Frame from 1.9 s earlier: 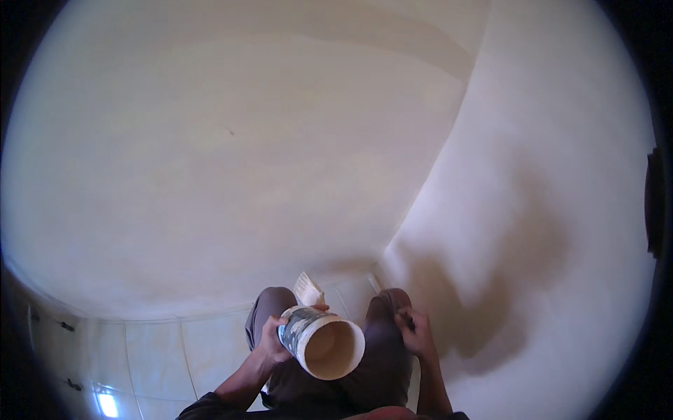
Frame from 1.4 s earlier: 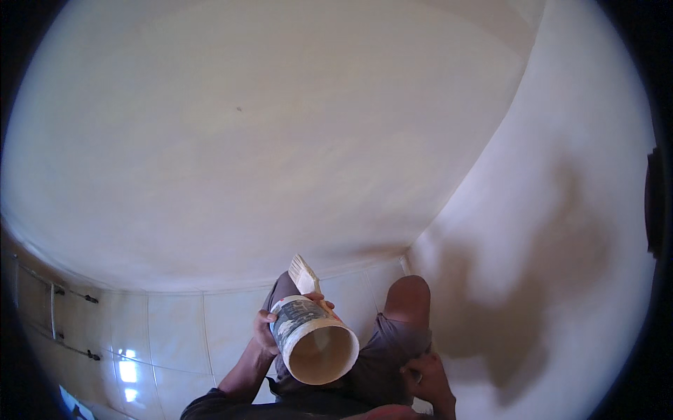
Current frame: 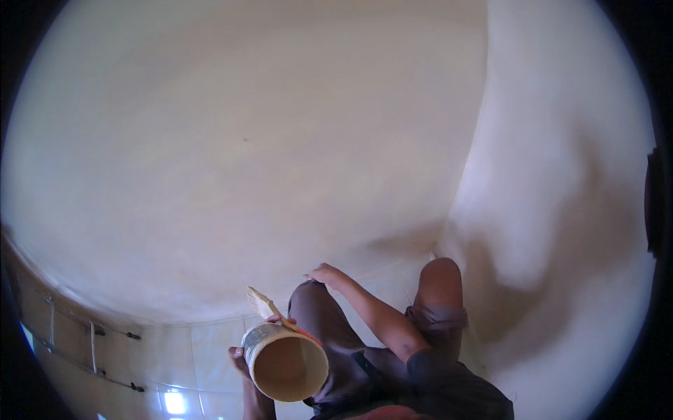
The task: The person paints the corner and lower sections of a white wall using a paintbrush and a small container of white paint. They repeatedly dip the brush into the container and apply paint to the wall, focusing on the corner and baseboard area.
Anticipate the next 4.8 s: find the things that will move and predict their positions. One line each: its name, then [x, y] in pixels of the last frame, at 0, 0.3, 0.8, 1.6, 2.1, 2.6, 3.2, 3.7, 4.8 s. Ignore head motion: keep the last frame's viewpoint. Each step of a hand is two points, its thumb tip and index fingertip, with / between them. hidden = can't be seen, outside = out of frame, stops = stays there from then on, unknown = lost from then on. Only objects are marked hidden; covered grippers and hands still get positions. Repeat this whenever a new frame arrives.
small white paint container: [285, 362] [289, 369] [278, 369] [283, 340] [285, 371] [274, 370] [292, 282] [264, 295] [269, 300]
paintbrush with orange-tipped handle: [271, 312] [280, 319] [274, 317] [266, 297] [296, 336] [297, 333] [277, 233] [241, 352] [288, 296]
left hand: [227, 343]/[253, 314] [243, 336]/[268, 310] [249, 326]/[274, 305] [238, 335]/[268, 312] [249, 340]/[300, 337] [244, 320]/[302, 326] [242, 273]/[279, 267] [218, 297]/[257, 281] [231, 303]/[261, 289]
right hand: [301, 280]/[310, 281] [286, 299]/[293, 292] [280, 307]/[285, 303] [323, 371]/[317, 367] [301, 338]/[316, 351] [298, 340]/[312, 356] [309, 251]/[311, 265] [266, 376]/[259, 340] [308, 293]/[315, 282]

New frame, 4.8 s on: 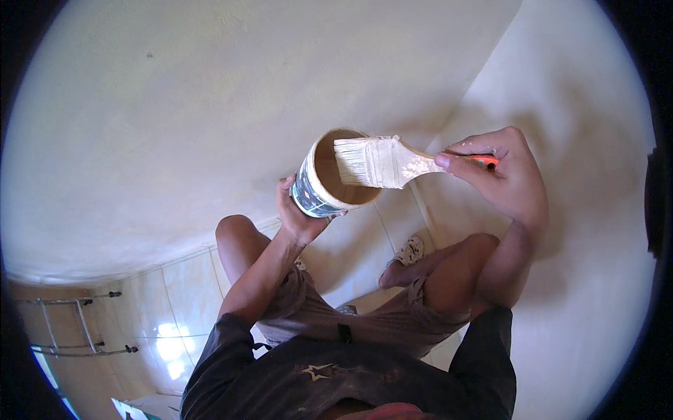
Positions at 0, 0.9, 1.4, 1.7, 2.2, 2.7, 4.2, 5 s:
small white paint container: [334, 175] [335, 174] [346, 176] [342, 172] [334, 172] [337, 168] [320, 173] [317, 171]
paintbrush with orange-tipped handle: [408, 164] [377, 175] [379, 171] [382, 171] [400, 153] [407, 140] [534, 1] [472, 73]
right hand: [442, 163]/[443, 155] [419, 198]/[412, 180] [419, 190]/[413, 173] [423, 192]/[423, 174] [437, 167]/[437, 163] [436, 161]/[427, 152] [535, 28]/[540, 16] [470, 102]/[475, 82]

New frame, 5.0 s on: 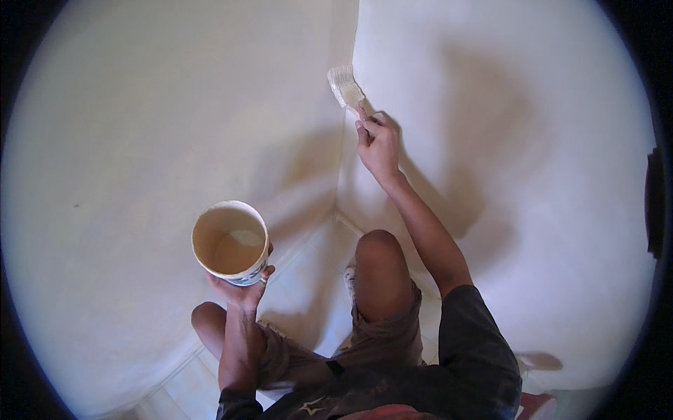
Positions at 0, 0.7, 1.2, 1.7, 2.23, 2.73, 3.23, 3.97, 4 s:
small white paint container: [231, 243] [207, 257] [209, 251] [207, 257] stops
paintbrush with orange-tipped handle: [353, 99] [337, 116] [333, 151] [329, 190] [336, 206] [339, 189] [327, 200] [332, 153] [332, 152]
left hand: [206, 255]/[237, 225] [196, 253]/[225, 206] [209, 248]/[229, 206] [205, 255]/[227, 217] stops
right hand: [359, 126]/[359, 106] [343, 143]/[343, 118] [338, 172]/[336, 153] [336, 207]/[333, 192] [340, 212]/[344, 210] [342, 197]/[348, 195] [330, 205]/[338, 204] [337, 160]/[341, 165] [337, 158]/[341, 163]

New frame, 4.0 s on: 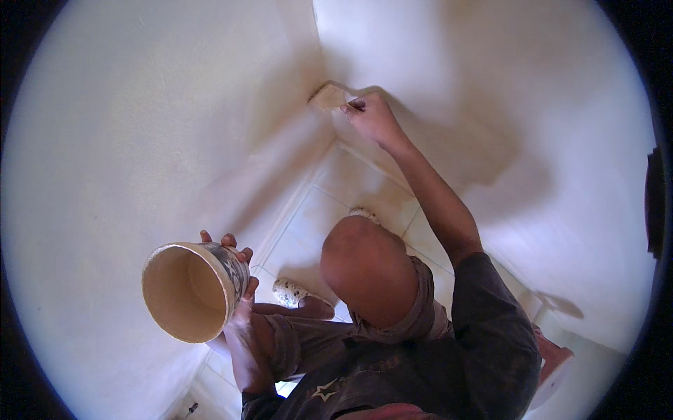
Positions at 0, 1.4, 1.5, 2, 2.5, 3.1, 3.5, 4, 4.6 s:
small white paint container: [196, 291] [195, 293] [194, 289] [197, 284] [193, 295] [193, 277] [196, 268] stops
paintbrush with orange-tipped handle: [336, 101] [342, 145] [338, 134] [321, 71] [337, 89] [334, 92] [333, 5] outside hidden
right hand: [343, 110]/[350, 113] [343, 145]/[357, 149] [339, 136]/[353, 139] [331, 73]/[350, 75] [348, 107]/[349, 96] [349, 100]/[349, 99] [362, 8]/[353, 1] outside unknown

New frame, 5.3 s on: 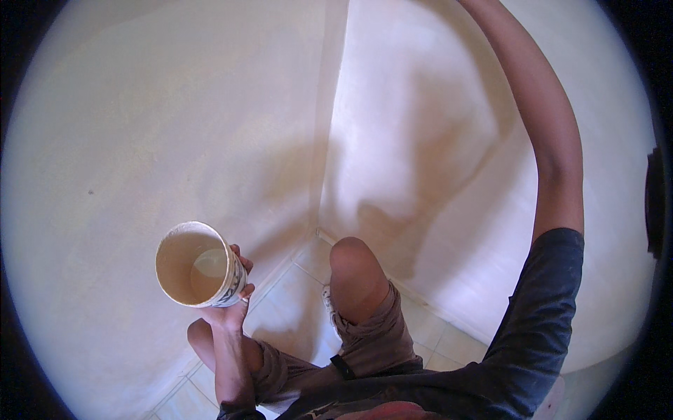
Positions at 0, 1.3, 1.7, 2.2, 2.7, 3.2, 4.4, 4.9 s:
small white paint container: [200, 265] [204, 269] [203, 267] [196, 270] [200, 268] [203, 270] [213, 263] [241, 271]
paintbrush with orange-tipped handle: hidden hidden hidden hidden [385, 19] [340, 128] [323, 173] [251, 257]
left hand: [182, 277]/[216, 244] [189, 276]/[217, 246] [187, 276]/[216, 244] [184, 276]/[216, 245] [182, 274]/[212, 244] [184, 274]/[216, 244] [186, 280]/[212, 248] [200, 289]/[223, 261]
right hand: outside outside outside outside [389, 27]/[386, 19] [357, 137]/[351, 135] [341, 183]/[333, 173] [302, 239]/[276, 232]

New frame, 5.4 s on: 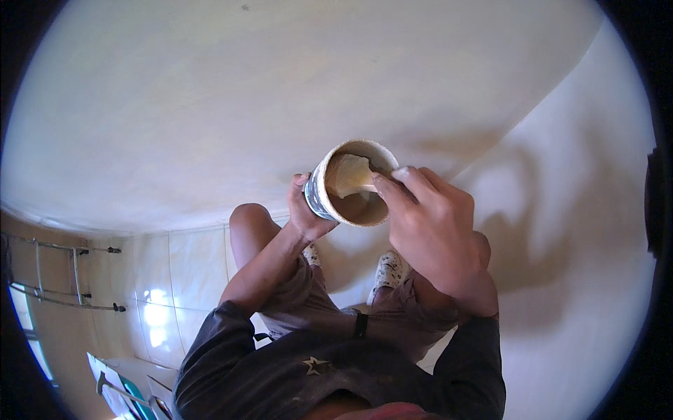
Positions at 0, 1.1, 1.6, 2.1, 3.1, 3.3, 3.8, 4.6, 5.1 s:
small white paint container: [351, 184] [350, 203] [354, 204] [354, 199] [359, 202] [355, 194] [356, 193] [352, 183] [351, 203]
paintbrush with orange-tipped handle: [363, 177] [404, 193] [380, 196] [388, 182] [385, 183] [389, 173] [364, 197] [365, 197] [403, 191]
left hand: [298, 171]/[343, 160] [301, 185]/[341, 168] [300, 187]/[343, 174] [301, 183]/[342, 173] [305, 183]/[347, 174] [306, 183]/[345, 173] [299, 183]/[342, 172] [303, 180]/[343, 169] [300, 186]/[342, 160]
right hand: [396, 199]/[384, 178] [437, 206]/[443, 182] [395, 203]/[405, 185] [405, 188]/[419, 161] [421, 150]/[430, 133] [434, 136]/[434, 128] [374, 230]/[395, 206] [369, 243]/[396, 239] [441, 189]/[469, 178]

